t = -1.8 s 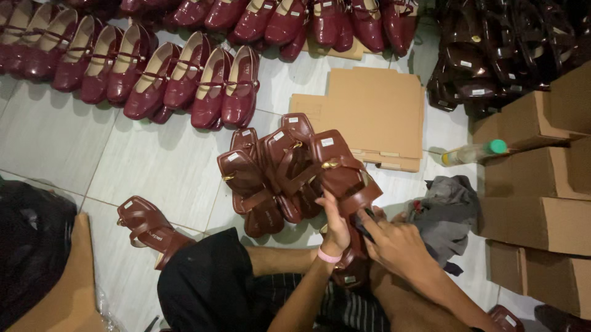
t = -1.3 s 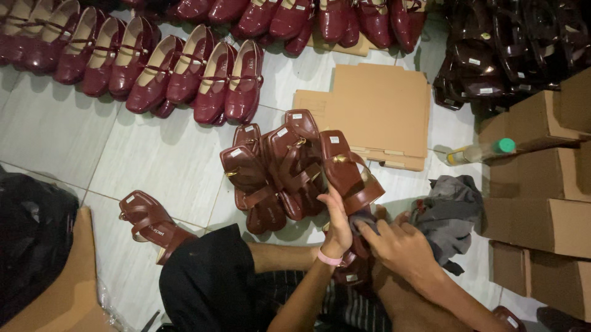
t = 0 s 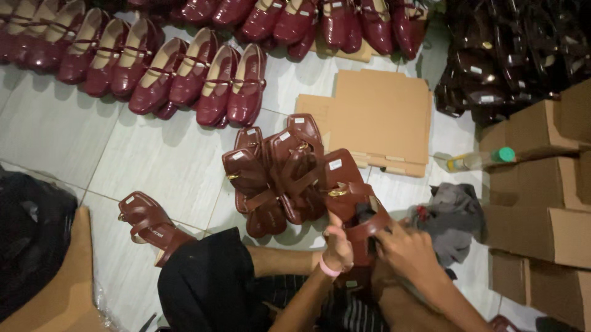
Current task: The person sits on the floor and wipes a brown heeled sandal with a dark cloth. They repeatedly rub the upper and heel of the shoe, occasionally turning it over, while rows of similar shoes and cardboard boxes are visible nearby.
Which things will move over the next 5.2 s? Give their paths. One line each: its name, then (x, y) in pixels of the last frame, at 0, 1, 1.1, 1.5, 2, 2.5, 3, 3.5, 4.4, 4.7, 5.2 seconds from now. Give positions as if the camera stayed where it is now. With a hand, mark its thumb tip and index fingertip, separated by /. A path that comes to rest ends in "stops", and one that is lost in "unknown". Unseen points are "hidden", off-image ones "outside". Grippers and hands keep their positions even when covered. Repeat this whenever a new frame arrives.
brown strappy sandal: (354, 205) (360, 213) (357, 212) (355, 204) (352, 199) (348, 199) (349, 209) (354, 213) (364, 230) (351, 207) (341, 201)
dark grey cloth: (445, 222) (439, 222) (441, 222) (440, 219) (437, 220) (438, 221) (434, 222) (439, 220) (432, 215) (434, 218) (436, 222)
left hand: (327, 229)/(346, 190) (323, 205)/(360, 188) (319, 203)/(360, 189) (313, 192)/(359, 181) (319, 182)/(374, 195) (314, 182)/(362, 193) (305, 189)/(369, 194) (322, 188)/(369, 203) (337, 223)/(363, 199) (321, 220)/(331, 176) (343, 260)/(319, 180)
right hand: (379, 244)/(382, 235) (374, 231)/(370, 218) (377, 241)/(365, 223) (389, 251)/(372, 228) (388, 278)/(360, 262) (403, 282)/(378, 265) (396, 274)/(400, 266) (389, 258)/(382, 248) (413, 237)/(401, 220) (407, 235)/(413, 222) (357, 263)/(371, 251)

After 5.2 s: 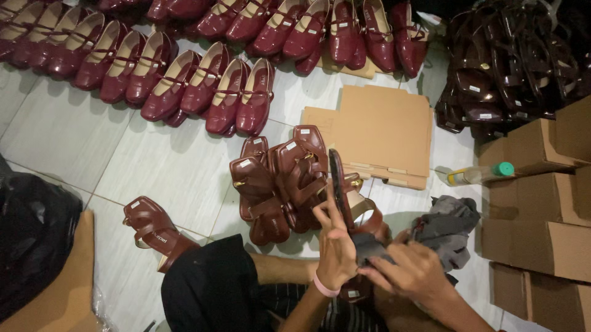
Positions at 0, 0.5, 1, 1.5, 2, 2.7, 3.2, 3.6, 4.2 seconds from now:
brown strappy sandal: (351, 207) (359, 206) (355, 209) (364, 230) (336, 240) (358, 237) (376, 252) (384, 262) (391, 263)
dark grey cloth: (441, 232) (442, 232) (440, 233) (445, 233) (440, 247) (447, 233) (448, 229) (448, 225) (447, 224)
left hand: (353, 265)/(329, 187) (359, 228)/(337, 186) (327, 228)/(335, 182) (326, 230)/(369, 206) (344, 248)/(324, 206) (356, 248)/(351, 214) (368, 267)/(363, 225) (375, 259)/(365, 221) (373, 254)/(369, 219)
right hand: (363, 272)/(377, 260) (364, 265)/(373, 238) (371, 264)/(381, 256) (385, 259)/(396, 251) (362, 260)/(358, 251) (395, 251)/(393, 241) (412, 247)/(414, 240) (427, 244)/(429, 236) (416, 246)/(417, 242)

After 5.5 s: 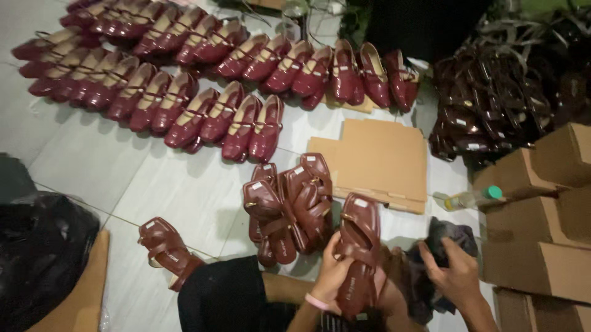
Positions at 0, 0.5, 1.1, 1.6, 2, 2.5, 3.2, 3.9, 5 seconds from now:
brown strappy sandal: (357, 251) (375, 212) (384, 203) stops
brown strappy sandal: (365, 316) (365, 316) (361, 245) (393, 278) (391, 279) (344, 209) (366, 207) (356, 227) (360, 230)
dark grey cloth: (434, 261) (447, 261) (447, 248) (448, 263) (445, 271) (442, 264) (439, 264) stops
clear bottle with green cap: (473, 198) (473, 198) (473, 198) (473, 204) (502, 231) (501, 219) (463, 207) stops
left hand: (357, 250)/(351, 229) (377, 241)/(361, 218) (356, 241)/(346, 230) (364, 297)/(359, 265) (356, 291)/(361, 256) (346, 235)/(333, 211) (320, 229)/(350, 218) (356, 259)/(345, 238) (367, 270)/(345, 242)
right hand: (425, 247)/(440, 241) (496, 232)/(503, 232) (470, 204)/(501, 194) (475, 203)/(501, 206) (534, 240)/(533, 240) (525, 230)/(520, 227) (483, 222)/(494, 220) (378, 273)/(365, 253) (366, 261)/(363, 251)

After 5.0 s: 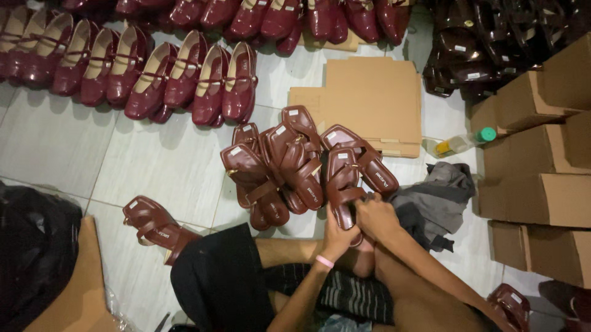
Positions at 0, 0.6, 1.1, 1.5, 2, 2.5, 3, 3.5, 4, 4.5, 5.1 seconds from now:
brown strappy sandal: (344, 189) (346, 188) (350, 187) (348, 188) (355, 194) (368, 195) (378, 192) (366, 181) (368, 181) stops
dark grey cloth: (432, 204) (433, 200) (438, 199) (435, 201) (433, 204) (430, 200) (429, 193) (432, 193) (433, 185) (433, 181) (434, 188)
left hand: (361, 222)/(336, 196) (363, 223)/(339, 196) (363, 224)/(341, 195) (362, 225)/(342, 196) (341, 217)/(355, 209) (356, 229)/(362, 206) (368, 233)/(354, 188) (356, 221)/(335, 180) (356, 228)/(340, 185) (359, 225)/(347, 198) (366, 224)/(360, 212)
right hand: (359, 212)/(356, 202) (366, 212)/(367, 201) (371, 221)/(355, 203) (369, 226)/(352, 205) (374, 231)/(374, 224) (377, 237)/(378, 229) (398, 229)/(404, 221) (403, 227)/(416, 221) (387, 230)/(386, 215) (372, 222)/(374, 205) (406, 218)/(405, 212)

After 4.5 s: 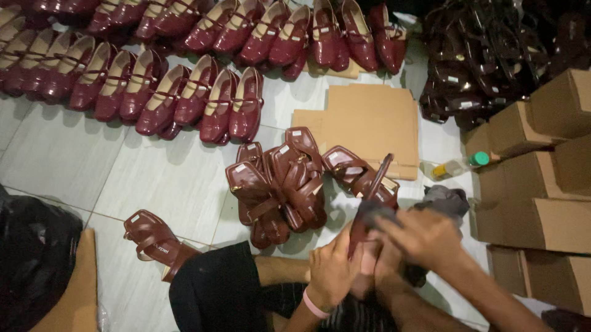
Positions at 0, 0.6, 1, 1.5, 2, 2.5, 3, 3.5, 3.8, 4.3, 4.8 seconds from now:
brown strappy sandal: (373, 203) (376, 205) (374, 206) (365, 200) (370, 202) (361, 206) (357, 210) (363, 213) (366, 217) stops
dark grey cloth: (434, 206) (434, 213) (436, 215) (444, 206) (431, 200) (439, 214) (435, 222) (437, 213) (437, 211) (428, 214) (434, 213)
left hand: (361, 247)/(350, 219) (369, 246)/(363, 234) (373, 247)/(369, 232) (371, 241)/(367, 226) (372, 243)/(364, 227) (363, 240)/(357, 229) (346, 241)/(357, 237) (354, 248)/(360, 236) (357, 250)/(363, 238) (355, 252)/(362, 237) (359, 255)/(358, 237)
right hand: (375, 244)/(377, 227) (408, 242)/(407, 236) (404, 238)/(410, 228) (382, 229)/(390, 210) (386, 222)/(397, 198) (415, 220)/(421, 206) (366, 260)/(377, 242) (384, 243)/(390, 223) (387, 245)/(396, 224) (414, 236)/(411, 231) (403, 241)/(396, 233)

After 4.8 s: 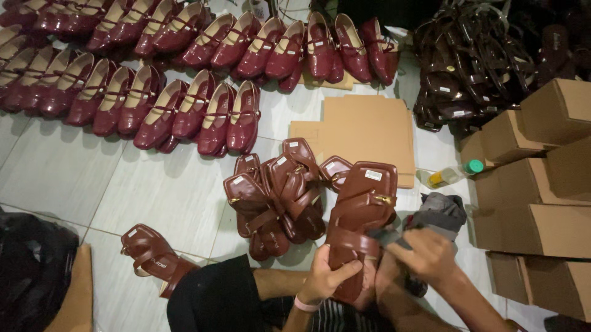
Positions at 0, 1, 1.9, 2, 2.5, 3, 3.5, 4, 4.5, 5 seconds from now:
brown strappy sandal: (360, 228) (359, 225) (348, 219) (347, 218) (347, 213) (341, 209) (356, 212) (347, 206) (332, 206) (331, 209)
dark grey cloth: (431, 220) (439, 233) (434, 233) (434, 232) (432, 234) (432, 232) (432, 230) (430, 225) (429, 230) (431, 231)
clear bottle with green cap: (455, 173) (451, 174) (492, 192) (508, 199) (469, 180) (448, 178) stops
left hand: (358, 264)/(357, 246) (348, 264)/(358, 246) (365, 269)/(342, 224) (367, 267)/(340, 221) (361, 258)/(339, 217) (359, 249)/(340, 214) (334, 248)/(342, 211) (320, 245)/(329, 210) (313, 245)/(318, 211) (330, 238)/(329, 221)
right hand: (401, 249)/(395, 241) (464, 178)/(478, 173) (523, 195)/(510, 191) (517, 198)/(499, 191) (494, 187)/(522, 188) (446, 221)/(450, 228) (381, 258)/(361, 235) (371, 256)/(352, 227) (369, 268)/(358, 242) (389, 264)/(379, 250)

